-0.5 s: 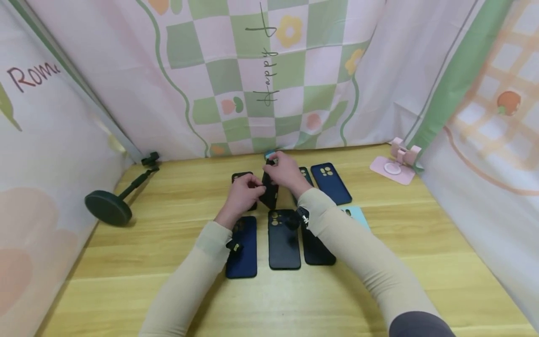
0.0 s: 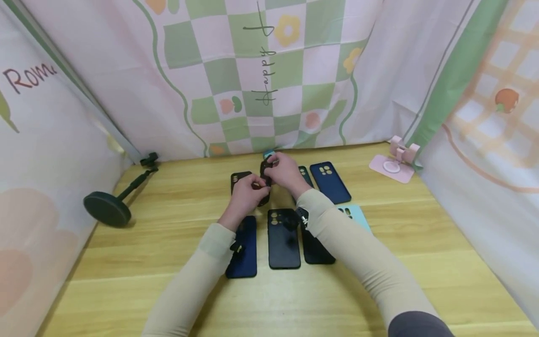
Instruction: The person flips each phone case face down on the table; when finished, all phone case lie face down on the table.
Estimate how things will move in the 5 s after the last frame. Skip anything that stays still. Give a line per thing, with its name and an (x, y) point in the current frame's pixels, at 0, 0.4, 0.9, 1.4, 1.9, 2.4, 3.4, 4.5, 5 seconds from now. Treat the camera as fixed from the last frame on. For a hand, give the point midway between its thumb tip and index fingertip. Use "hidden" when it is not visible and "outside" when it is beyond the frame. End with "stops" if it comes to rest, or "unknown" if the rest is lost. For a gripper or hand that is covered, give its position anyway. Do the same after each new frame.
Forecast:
left hand: (278, 187) (270, 184) (270, 183) (272, 184) (279, 183) (295, 187) (297, 190) (300, 188) (299, 183)
right hand: (278, 167) (282, 164) (287, 169) (286, 172) (304, 170) (324, 177) (315, 173) (302, 162) (313, 159)

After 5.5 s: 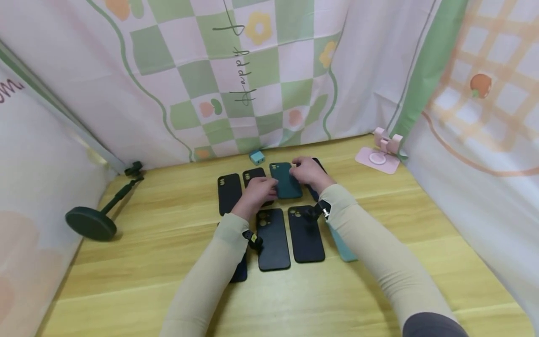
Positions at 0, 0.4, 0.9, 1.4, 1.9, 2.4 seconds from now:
left hand: (287, 179) (289, 178) (308, 181) (318, 183) (317, 184) (314, 183)
right hand: (302, 165) (316, 162) (334, 163) (335, 170) (330, 167) (310, 158)

